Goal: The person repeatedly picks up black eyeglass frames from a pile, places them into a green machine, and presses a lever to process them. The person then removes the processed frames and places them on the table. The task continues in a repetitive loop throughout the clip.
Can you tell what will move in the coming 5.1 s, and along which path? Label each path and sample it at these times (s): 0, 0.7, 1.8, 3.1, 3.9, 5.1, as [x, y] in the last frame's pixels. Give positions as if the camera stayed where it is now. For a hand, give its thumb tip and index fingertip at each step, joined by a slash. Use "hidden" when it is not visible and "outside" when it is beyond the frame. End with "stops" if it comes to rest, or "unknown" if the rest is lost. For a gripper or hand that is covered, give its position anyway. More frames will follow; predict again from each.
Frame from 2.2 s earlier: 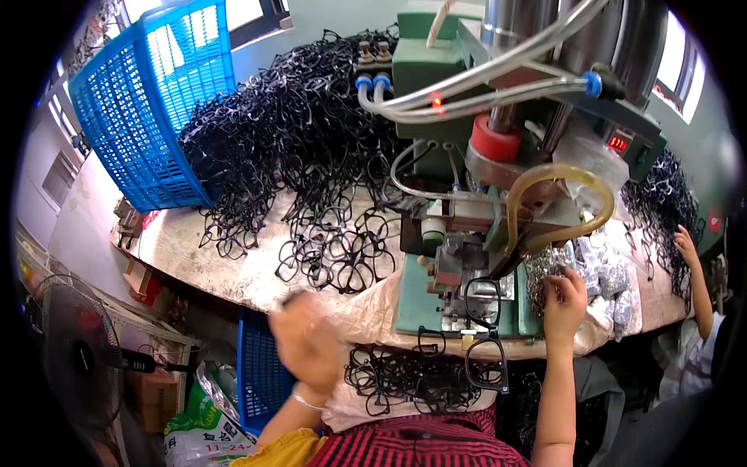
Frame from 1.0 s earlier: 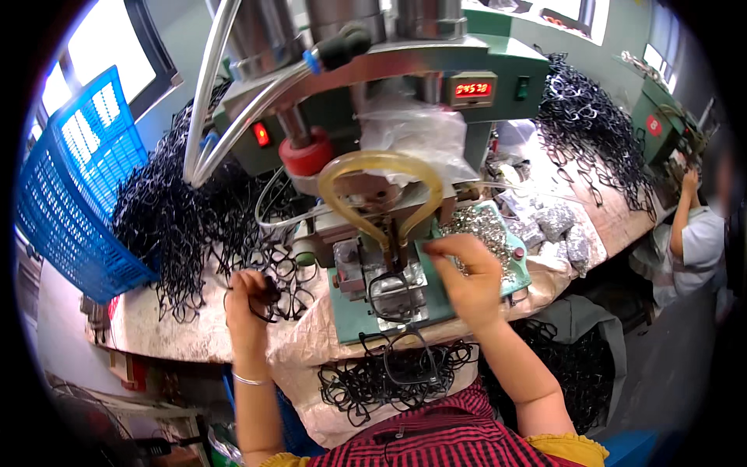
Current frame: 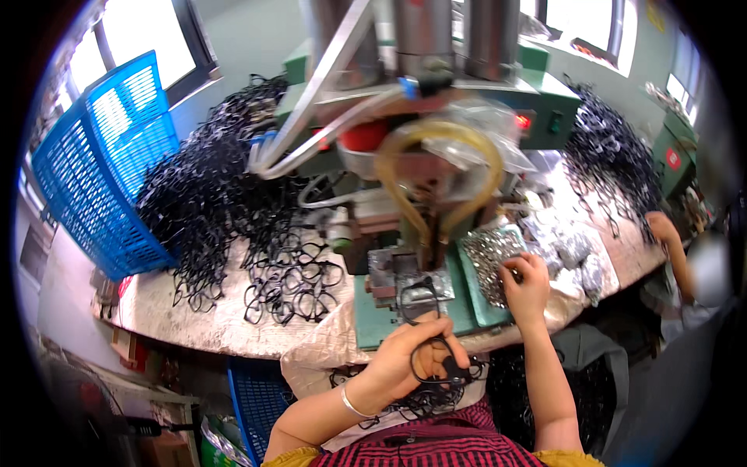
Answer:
black eyeglass frame: hidden hidden [309, 281] [442, 334] [442, 334] hidden
left hand: [439, 317]/[447, 328] [321, 297]/[323, 289] [299, 285]/[301, 283] [299, 329]/[296, 313] [302, 293]/[304, 287] [275, 303]/[290, 315]
right hand: [505, 270]/[507, 266] [505, 253]/[504, 243] [448, 274]/[464, 245] [516, 271]/[516, 262] [494, 290]/[495, 278] [517, 303]/[527, 289]

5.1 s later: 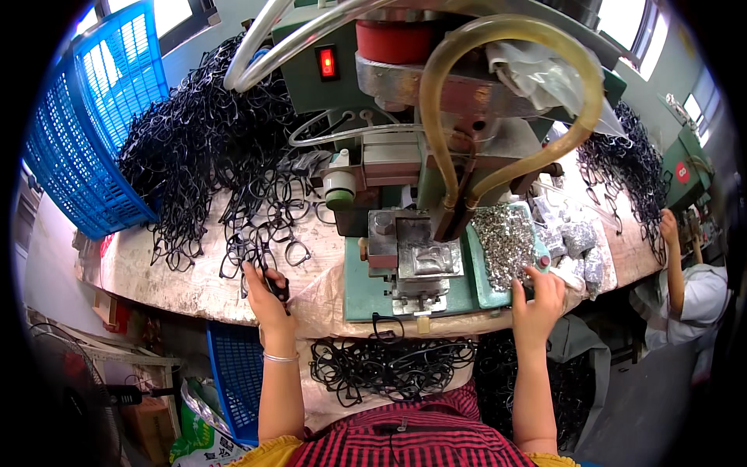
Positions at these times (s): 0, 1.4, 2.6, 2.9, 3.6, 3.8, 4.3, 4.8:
black eyeglass frame: [268, 280] [434, 310] hidden hidden hidden hidden hidden hidden
black eyeglass frame: hidden hidden [334, 232] [436, 312] [432, 318] stops
left hand: [255, 263]/[270, 278] [310, 263]/[287, 257] [333, 236]/[326, 233] [461, 379]/[426, 360] [333, 350]/[314, 334] [197, 288]/[196, 277] [291, 241]/[290, 231] [294, 257]/[298, 248]
right hand: [517, 284]/[531, 271] [496, 240]/[500, 232] [434, 252]/[455, 210] [472, 258]/[476, 230] [500, 251]/[508, 247] [525, 245]/[522, 245] [540, 283]/[543, 278] [449, 246]/[464, 222]

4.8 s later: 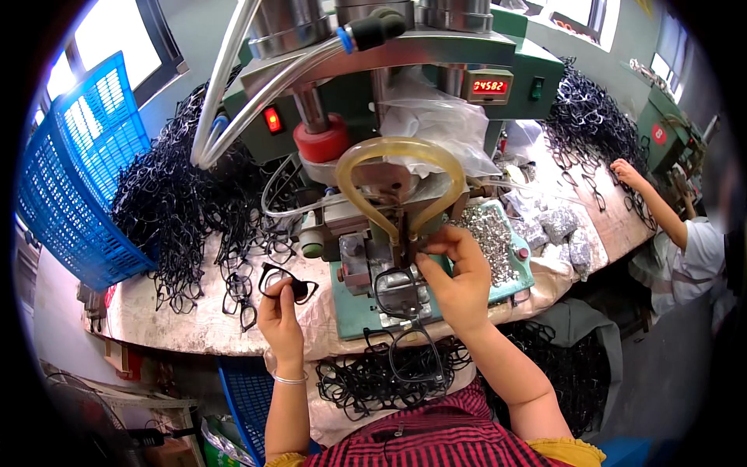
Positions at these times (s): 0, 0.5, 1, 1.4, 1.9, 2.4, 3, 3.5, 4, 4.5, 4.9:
black eyeglass frame: [288, 284] [349, 330] [413, 324] [409, 325] [409, 325] [409, 325] hidden hidden hidden hidden hidden
black eyeglass frame: [271, 303] [271, 303] [271, 303] [271, 303] [253, 290] [282, 290] [339, 302] [384, 313] [415, 324] [407, 324] [407, 324]
black eyeglass frame: [244, 304] [244, 304] [244, 304] [244, 304] [244, 304] [244, 304] [244, 304] [244, 304] [244, 304] [239, 282] [300, 292]
left hand: [285, 289]/[287, 280] [369, 322]/[374, 314] [415, 337]/[426, 323] [223, 316]/[219, 306] [259, 291]/[257, 288] [281, 290]/[285, 287] [345, 305]/[348, 295] [394, 331]/[399, 326] [423, 338]/[433, 324] [263, 293]/[236, 293] [264, 296]/[258, 291]
right hand: [420, 258]/[431, 234] [424, 278]/[429, 239] [466, 253]/[465, 245] [508, 245]/[508, 237] [513, 270]/[515, 264] [421, 254]/[438, 224] [408, 275]/[424, 227] [433, 275]/[430, 245] [493, 246]/[496, 240] [481, 246]/[486, 242] [520, 263]/[519, 257]

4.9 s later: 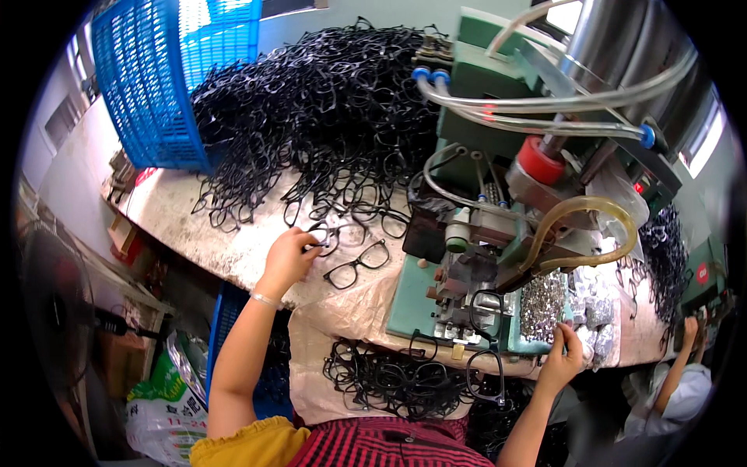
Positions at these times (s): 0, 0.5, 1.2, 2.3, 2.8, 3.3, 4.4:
black eyeglass frame: hidden [308, 228] [503, 385] [506, 338] [506, 338] [506, 338] hidden
black eyeglass frame: hidden hidden hidden [343, 216] [334, 224] [354, 241] [471, 342]
left hand: [319, 252]/[315, 244] [306, 233]/[313, 227] [479, 322]/[478, 359] [355, 231]/[351, 222] [350, 218]/[352, 226] [415, 252]/[418, 254] [262, 208]/[255, 194]
right hand: [560, 330]/[561, 325] [503, 291]/[516, 277] [534, 311]/[541, 306] [549, 290]/[550, 283] [523, 301]/[529, 290] [500, 288]/[519, 260] [552, 300]/[552, 297]

